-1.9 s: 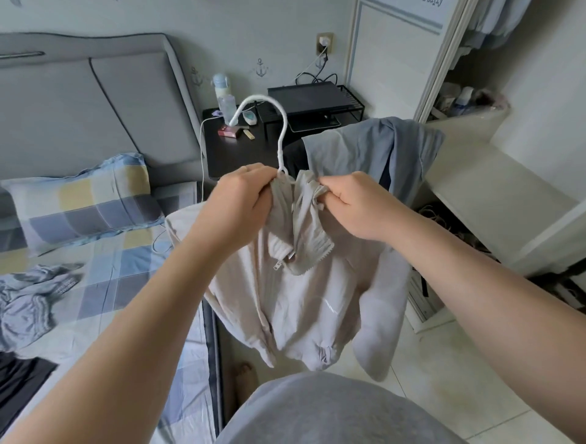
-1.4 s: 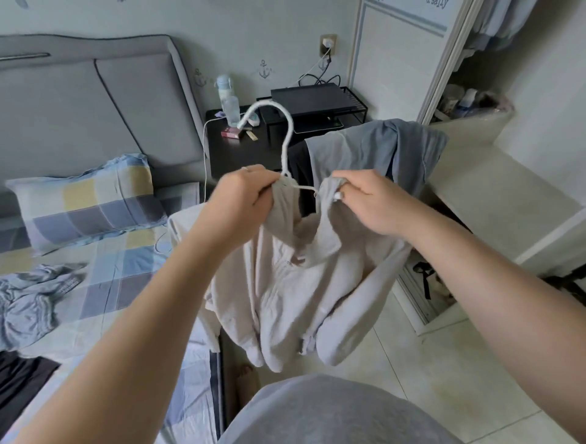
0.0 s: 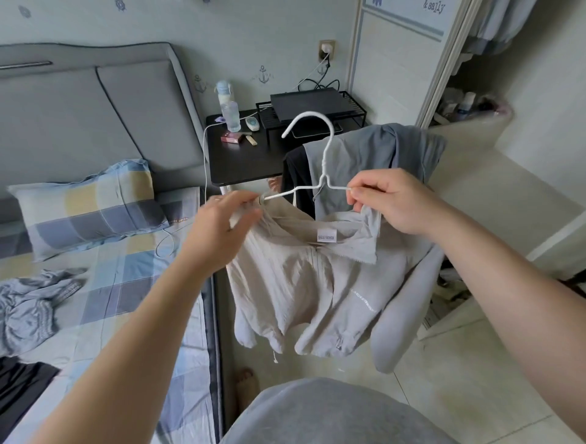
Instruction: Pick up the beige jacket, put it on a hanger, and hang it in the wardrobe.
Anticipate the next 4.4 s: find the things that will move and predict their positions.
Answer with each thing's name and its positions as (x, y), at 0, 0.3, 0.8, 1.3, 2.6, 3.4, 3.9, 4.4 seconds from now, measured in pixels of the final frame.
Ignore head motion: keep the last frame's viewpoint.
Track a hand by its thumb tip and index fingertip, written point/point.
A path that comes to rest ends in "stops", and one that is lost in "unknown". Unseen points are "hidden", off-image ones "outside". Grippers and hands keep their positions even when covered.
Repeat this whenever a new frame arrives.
beige jacket: (316, 284) (312, 285) (360, 292) (446, 254) outside outside outside outside
white wire hanger: (324, 183) (319, 182) (414, 201) (525, 157) outside outside outside outside
left hand: (254, 209)/(255, 199) (263, 199)/(270, 204) (349, 198)/(353, 205) (465, 151)/(464, 154) outside outside outside outside
right hand: (352, 190)/(348, 206) (363, 203)/(353, 197) (444, 240)/(441, 242) (576, 225)/(570, 243) outside outside outside outside

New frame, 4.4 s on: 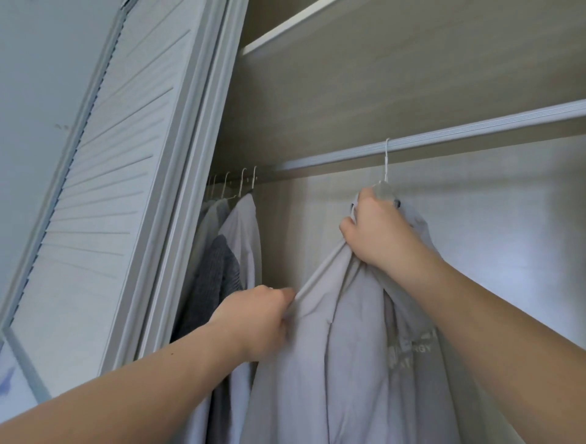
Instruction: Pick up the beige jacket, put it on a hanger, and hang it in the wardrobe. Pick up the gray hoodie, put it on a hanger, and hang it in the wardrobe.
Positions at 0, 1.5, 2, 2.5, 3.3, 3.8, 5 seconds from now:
beige jacket: (353, 348) (207, 386) hidden hidden hidden hidden hidden
white wire hanger: (385, 182) (231, 190) hidden hidden hidden hidden hidden
left hand: (277, 316)/(279, 312) (84, 349)/(85, 328) unknown
right hand: (350, 214)/(362, 209) (165, 243)/(184, 199) unknown

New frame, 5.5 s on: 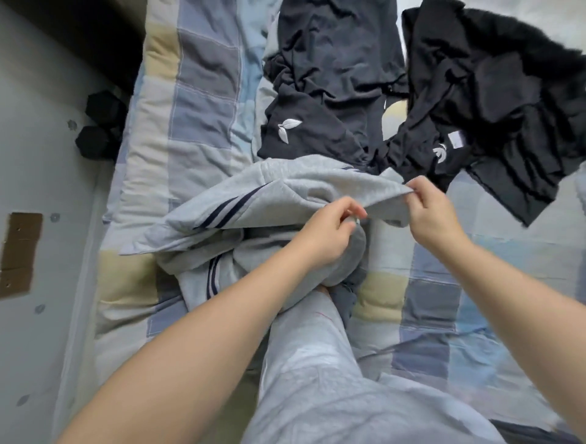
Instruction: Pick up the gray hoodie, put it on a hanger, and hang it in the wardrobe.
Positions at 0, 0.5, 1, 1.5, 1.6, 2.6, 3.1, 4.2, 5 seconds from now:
gray zip hoodie with navy stripes: (275, 220) (507, 313) outside outside outside hidden hidden hidden hidden
left hand: (352, 218)/(364, 218) (532, 301)/(557, 309) outside unknown
right hand: (409, 190)/(402, 197) outside outside outside outside unknown

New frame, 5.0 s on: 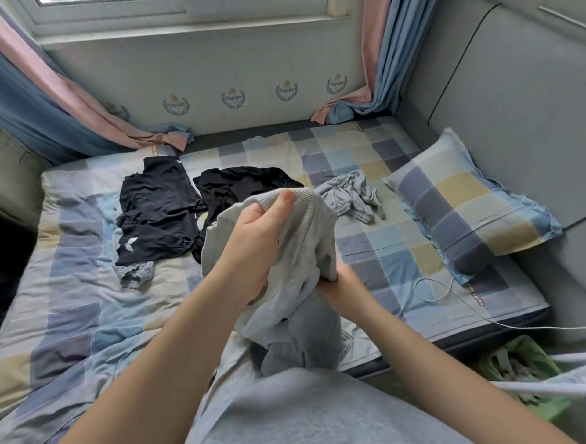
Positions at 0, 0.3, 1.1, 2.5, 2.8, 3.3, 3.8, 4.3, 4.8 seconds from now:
gray zip hoodie with navy stripes: (293, 284) (305, 299) (321, 298) (325, 270) (320, 274) (293, 290) (289, 299) (306, 300) (310, 294)
left hand: (292, 187)/(307, 206) (298, 210)/(297, 223) (321, 273)/(330, 276) (320, 289)/(298, 259) (263, 277)/(276, 270) (276, 249)/(280, 240) (271, 256)/(254, 255) (265, 271)/(272, 276) (247, 236)/(265, 239)
right hand: (309, 279)/(303, 279) (344, 296)/(341, 300) (326, 229)/(315, 227) (338, 224)/(326, 224) (357, 211)/(339, 210) (295, 264)/(311, 222) (328, 250)/(338, 232) (367, 227)/(358, 220) (377, 243)/(374, 248)

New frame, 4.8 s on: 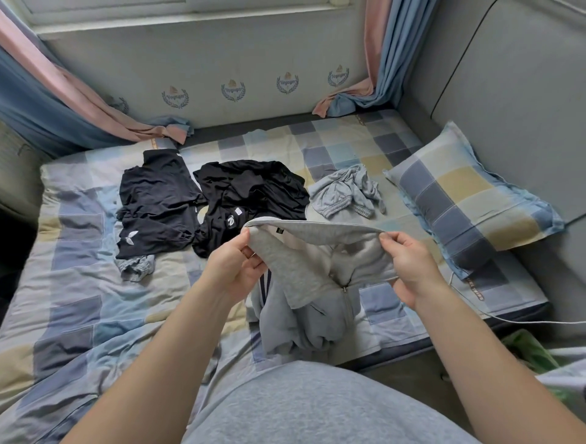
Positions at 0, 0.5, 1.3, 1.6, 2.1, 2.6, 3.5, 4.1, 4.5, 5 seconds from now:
gray zip hoodie with navy stripes: (311, 288) (313, 298) (316, 314) (319, 317) (318, 296) (315, 290) (305, 297) (300, 306) (290, 322) (231, 394)
left hand: (249, 230)/(266, 233) (270, 264)/(283, 273) (285, 253)/(290, 268) (301, 247)/(295, 241) (299, 227)/(305, 241) (278, 215)/(291, 230) (274, 220)/(289, 238) (270, 264)/(281, 255) (240, 280)/(243, 268) (216, 332)/(207, 335)
right hand: (379, 237)/(376, 243) (384, 250)/(372, 248) (339, 257)/(344, 265) (342, 248)/(319, 261) (344, 264)/(345, 253) (354, 243)/(336, 259) (340, 271)/(334, 277) (347, 250)/(342, 259) (363, 298)/(346, 286) (328, 442)/(328, 436)

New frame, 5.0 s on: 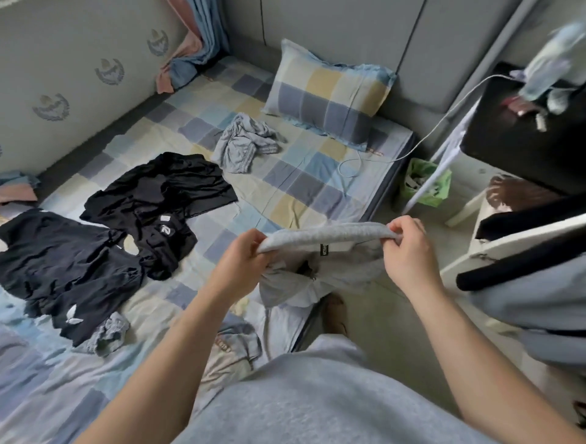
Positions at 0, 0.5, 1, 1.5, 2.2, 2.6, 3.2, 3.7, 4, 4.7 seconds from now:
gray zip hoodie with navy stripes: (316, 270) (462, 352) outside outside hidden hidden hidden hidden hidden hidden
left hand: (270, 249)/(269, 251) (460, 260)/(451, 276) outside unknown
right hand: (389, 237)/(387, 234) outside outside unknown

